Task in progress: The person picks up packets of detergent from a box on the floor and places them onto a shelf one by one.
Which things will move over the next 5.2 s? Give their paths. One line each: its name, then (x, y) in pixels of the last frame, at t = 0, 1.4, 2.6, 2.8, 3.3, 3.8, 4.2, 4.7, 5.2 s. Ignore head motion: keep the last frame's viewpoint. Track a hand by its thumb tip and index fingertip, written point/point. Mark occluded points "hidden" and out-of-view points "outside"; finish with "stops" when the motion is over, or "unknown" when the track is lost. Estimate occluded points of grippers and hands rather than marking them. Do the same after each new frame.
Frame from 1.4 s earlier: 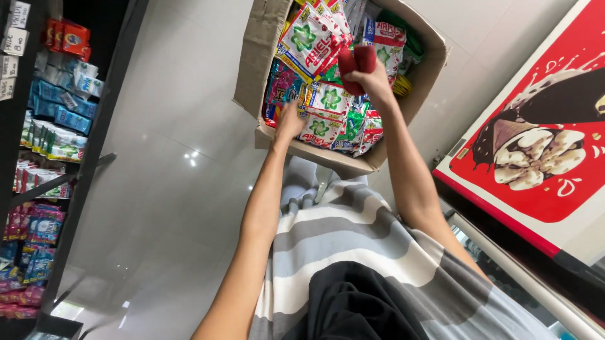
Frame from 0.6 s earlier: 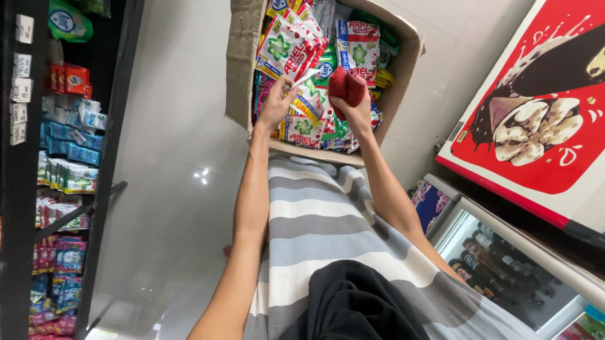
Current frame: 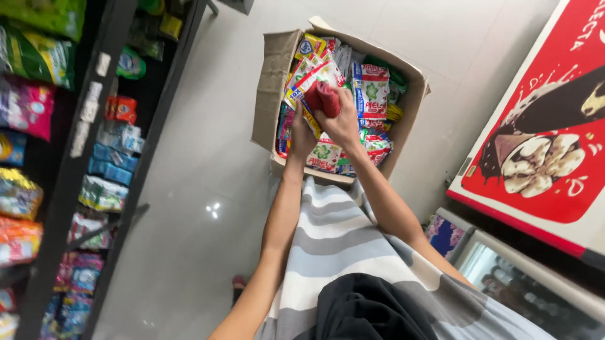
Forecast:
red cloth: (323, 98) (318, 110) (431, 190) (438, 213) (409, 264) (401, 261) (406, 276) (393, 290) (384, 314)
Ariel detergent packet: (314, 90) (315, 101) (413, 185) (413, 205) (394, 244) (377, 240) (379, 245) (390, 255) (385, 279)
left hand: (296, 104)/(317, 94) (313, 90)/(334, 88) (424, 174)/(434, 189) (429, 182)/(440, 205) (419, 233)/(413, 253) (409, 230)/(408, 244) (402, 238)/(398, 246) (407, 259)/(406, 258) (411, 280)/(404, 272)
right hand: (318, 115)/(328, 90) (311, 124)/(325, 100) (415, 193)/(440, 188) (426, 213)/(450, 219) (400, 257)/(418, 265) (392, 257)/(408, 259) (395, 268)/(414, 275) (392, 287)/(404, 287) (382, 312)/(398, 312)

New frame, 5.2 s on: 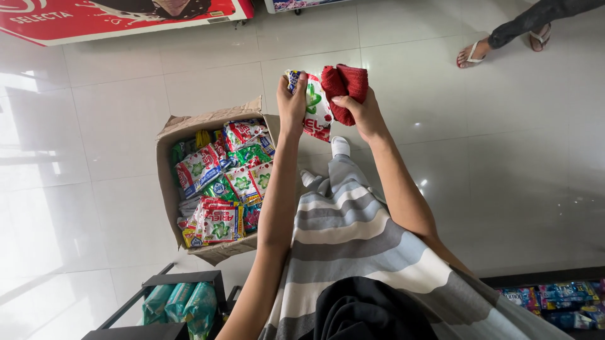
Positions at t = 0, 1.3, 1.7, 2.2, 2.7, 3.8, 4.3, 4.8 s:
red cloth: (344, 89) (212, 132) (186, 186) (196, 217) (186, 209) (219, 206) (226, 190) (246, 167)
Ariel detergent packet: (313, 104) (212, 159) (203, 199) (207, 228) stops
Ariel detergent packet: (264, 179) (264, 179) (264, 179) (264, 179) (261, 181) (229, 185) (263, 183) (274, 192)
left hand: (303, 73)/(303, 80) (220, 170)/(217, 169) (228, 204)/(228, 199) (234, 214)/(234, 216) (270, 184)/(268, 198) (237, 189)/(235, 199) (293, 181)/(274, 192) (290, 189)/(282, 203)
right hand: (338, 99)/(338, 71) (213, 132)/(207, 136) (190, 186)/(185, 191) (198, 216)/(194, 220) (193, 204)/(182, 218) (221, 197)/(211, 215) (227, 177)/(223, 198) (247, 151)/(250, 176)

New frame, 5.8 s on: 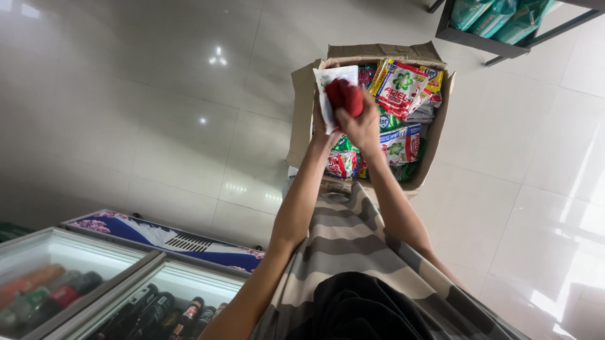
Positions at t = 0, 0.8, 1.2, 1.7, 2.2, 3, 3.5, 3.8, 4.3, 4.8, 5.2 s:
red cloth: (344, 96) (357, 127) (367, 128) (407, 98) (397, 128) (307, 132) (234, 162) (239, 98) (297, 111) (251, 160) (248, 144)
Ariel detergent packet: (337, 93) (322, 110) (343, 117) (393, 84) (400, 84) stops
Ariel detergent packet: (356, 115) (356, 115) (356, 115) (356, 115) (351, 111) (302, 105) (214, 134) (234, 139) (229, 130) (250, 120) (254, 131)
left hand: (312, 84)/(339, 68) (322, 105)/(314, 93) (335, 112)/(331, 100) (373, 90)/(372, 79) (338, 112)/(337, 95) (287, 117)/(308, 109) (212, 144)/(232, 125) (229, 141)/(232, 121) (235, 139)/(226, 121) (241, 124)/(258, 116) (233, 130)/(255, 102)
right hand: (343, 112)/(351, 88) (366, 129)/(352, 108) (371, 129)/(365, 116) (407, 98)/(409, 91) (397, 130)/(404, 119) (303, 147)/(308, 120) (235, 172)/(233, 148) (240, 107)/(242, 85) (294, 120)/(293, 103) (250, 173)/(252, 147) (253, 157)/(253, 133)

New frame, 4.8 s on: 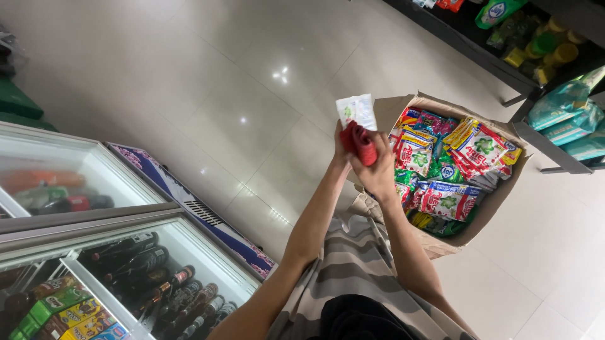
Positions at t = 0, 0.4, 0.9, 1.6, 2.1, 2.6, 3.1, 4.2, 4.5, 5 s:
red cloth: (359, 143) (364, 128) (438, 126) (507, 171) (550, 166) (480, 171) (468, 172) (471, 99) (528, 94) (454, 108)
Ariel detergent packet: (356, 115) (360, 124) (390, 140) (456, 153) (490, 152) (484, 150) stops
Ariel detergent packet: (415, 154) (415, 154) (415, 154) (415, 154) (415, 154) (415, 154) (408, 151) (467, 83) (475, 97) (459, 98)
left hand: (344, 116)/(363, 116) (342, 116)/(370, 101) (372, 121)/(397, 118) (476, 148)/(452, 131) (494, 145)/(495, 123) (403, 158)/(407, 135) (402, 152)/(401, 152) (446, 93)/(452, 84) (451, 94)/(464, 85) (437, 96)/(457, 105)
right hand: (353, 153)/(365, 132) (362, 140)/(374, 120) (427, 132)/(448, 118) (499, 166)/(506, 164) (552, 165)/(550, 163) (476, 169)/(483, 167) (461, 171)/(471, 167) (461, 112)/(484, 93) (514, 99)/(522, 91) (439, 121)/(460, 102)

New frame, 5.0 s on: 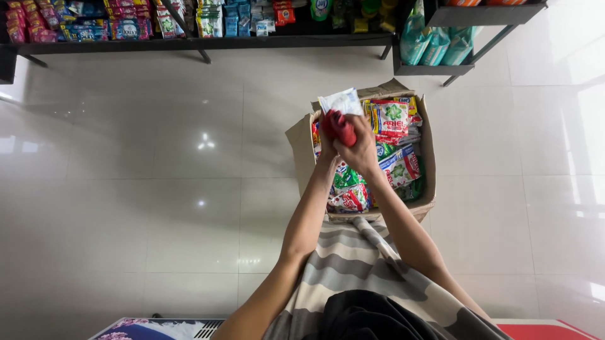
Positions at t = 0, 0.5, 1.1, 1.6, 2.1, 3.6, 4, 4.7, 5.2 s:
red cloth: (339, 127) (357, 146) (404, 140) (415, 125) (439, 157) (328, 139) (299, 117) (352, 145) (453, 140)
Ariel detergent packet: (340, 107) (344, 120) (388, 127) (385, 116) stops
Ariel detergent packet: (340, 151) (340, 151) (340, 151) (340, 151) (340, 151) (321, 137) (301, 114) (324, 138) (414, 140)
left hand: (324, 114)/(343, 111) (319, 117)/(341, 105) (375, 117)/(368, 122) (371, 120)/(361, 112) (383, 176)/(377, 162) (310, 144)/(325, 137) (290, 129)/(303, 114) (325, 141)/(330, 129) (411, 137)/(396, 119)
right hand: (337, 144)/(339, 121) (354, 157)/(361, 137) (406, 154)/(402, 128) (415, 129)/(413, 120) (439, 161)/(433, 152) (327, 153)/(335, 131) (294, 127)/(309, 103) (346, 164)/(355, 137) (447, 146)/(446, 129)

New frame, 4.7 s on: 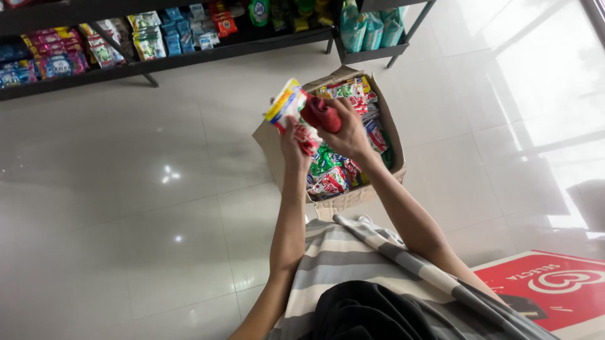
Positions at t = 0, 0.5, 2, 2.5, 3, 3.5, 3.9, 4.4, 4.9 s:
red cloth: (320, 113) (410, 92) (419, 124) (376, 111) (363, 102) (360, 106) (363, 138) (357, 167) (364, 174)
Ariel detergent packet: (292, 115) (377, 99) (380, 123) (358, 89) (342, 82) (348, 83) (348, 83) hidden hidden
left hand: (293, 120)/(296, 108) (372, 99)/(354, 87) (365, 122)/(350, 103) (342, 106)/(337, 106) (330, 111)/(319, 104) (324, 123)/(315, 117) (330, 181)/(316, 171) (322, 193)/(325, 186) (321, 185)/(320, 174)
right hand: (319, 133)/(321, 105) (406, 98)/(401, 83) (434, 132)/(400, 111) (381, 113)/(372, 104) (366, 108)/(364, 95) (362, 116)/(357, 99) (367, 136)/(362, 134) (358, 167)/(355, 161) (368, 173)/(365, 171)

